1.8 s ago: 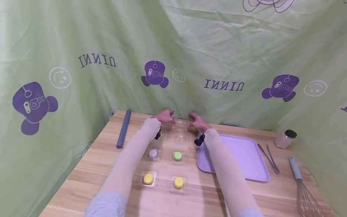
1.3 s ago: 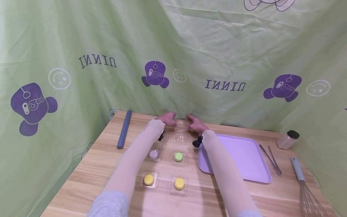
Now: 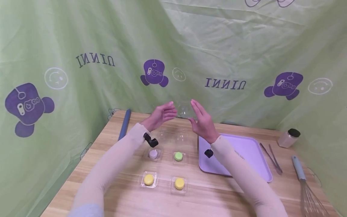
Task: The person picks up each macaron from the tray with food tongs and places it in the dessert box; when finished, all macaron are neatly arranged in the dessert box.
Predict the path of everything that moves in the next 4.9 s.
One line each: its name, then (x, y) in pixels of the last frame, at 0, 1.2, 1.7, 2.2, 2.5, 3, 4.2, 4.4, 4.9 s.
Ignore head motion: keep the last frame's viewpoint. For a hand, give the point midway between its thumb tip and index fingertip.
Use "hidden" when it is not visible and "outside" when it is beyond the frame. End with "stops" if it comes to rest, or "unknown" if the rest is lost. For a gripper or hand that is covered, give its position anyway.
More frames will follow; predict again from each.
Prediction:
clear plastic dome lid: (185, 111) (176, 116) (183, 133) (183, 143) (181, 149) (180, 153) stops
left hand: (175, 105) (176, 117) (182, 134) (181, 144) (181, 150) (179, 155) stops
right hand: (189, 110) (190, 116) (187, 134) (185, 144) (185, 151) (183, 156) stops

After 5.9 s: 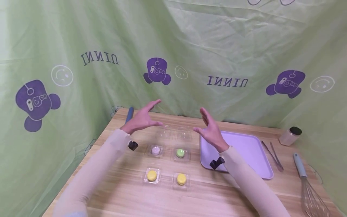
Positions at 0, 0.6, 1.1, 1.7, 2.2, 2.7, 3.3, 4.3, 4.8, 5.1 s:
clear plastic dome lid: (165, 133) (165, 133) (165, 133) (164, 132) (164, 132) (165, 125) (170, 115) (165, 120) (166, 135) (163, 141)
left hand: (161, 112) (159, 121) (162, 128) (163, 131) (162, 131) (162, 124) (170, 118) (163, 121) (164, 136) (160, 141)
right hand: (197, 118) (173, 119) (169, 127) (167, 130) (167, 130) (167, 125) (179, 117) (176, 122) (171, 135) (168, 142)

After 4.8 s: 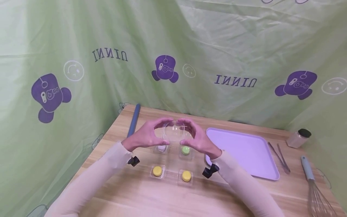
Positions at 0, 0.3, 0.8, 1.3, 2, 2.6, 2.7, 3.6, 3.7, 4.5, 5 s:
clear plastic dome lid: (173, 132) (170, 138) (164, 156) (159, 166) (157, 171) stops
left hand: (171, 133) (167, 138) (160, 156) (156, 165) (154, 170) (155, 173) (155, 173) (155, 174) (156, 174) (155, 172) (156, 171)
right hand: (179, 132) (175, 140) (167, 157) (161, 166) (162, 173) (163, 176) (162, 176) (161, 173) (161, 173) (161, 173) (163, 169)

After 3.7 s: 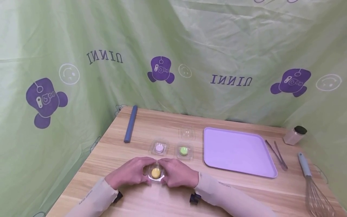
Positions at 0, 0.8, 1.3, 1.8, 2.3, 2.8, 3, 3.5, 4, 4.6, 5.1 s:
clear plastic dome lid: (187, 133) (187, 133) (187, 133) (187, 133) (187, 133) (187, 133) (187, 133) (187, 133) (187, 133) (187, 130) (188, 121)
left hand: (154, 175) (153, 172) (154, 172) (148, 140) (158, 104) (174, 105) (179, 114) (184, 125) (184, 130) (184, 129) (184, 118)
right hand: (159, 173) (159, 173) (160, 170) (165, 146) (187, 108) (200, 109) (200, 116) (194, 128) (191, 132) (190, 129) (192, 121)

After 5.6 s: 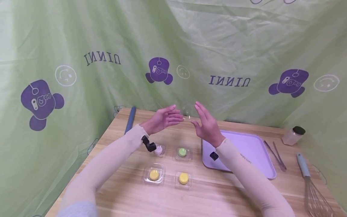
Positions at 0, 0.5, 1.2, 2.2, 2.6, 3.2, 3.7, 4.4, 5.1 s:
clear plastic dome lid: (188, 113) (183, 119) (181, 123) (183, 119) (187, 129) (186, 141) (185, 158) (183, 171) (183, 177)
left hand: (178, 109) (182, 118) (181, 124) (181, 120) (185, 131) (186, 141) (183, 158) (182, 172) (181, 178)
right hand: (194, 113) (191, 122) (189, 126) (194, 118) (194, 129) (191, 142) (188, 159) (186, 172) (186, 177)

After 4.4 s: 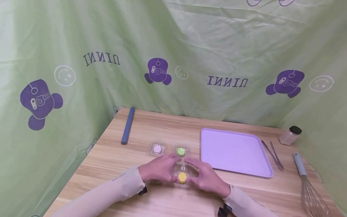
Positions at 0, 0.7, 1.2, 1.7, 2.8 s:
left hand: (181, 172) (180, 177) (179, 179) (179, 178) (183, 164)
right hand: (185, 172) (185, 177) (184, 179) (184, 178) (186, 165)

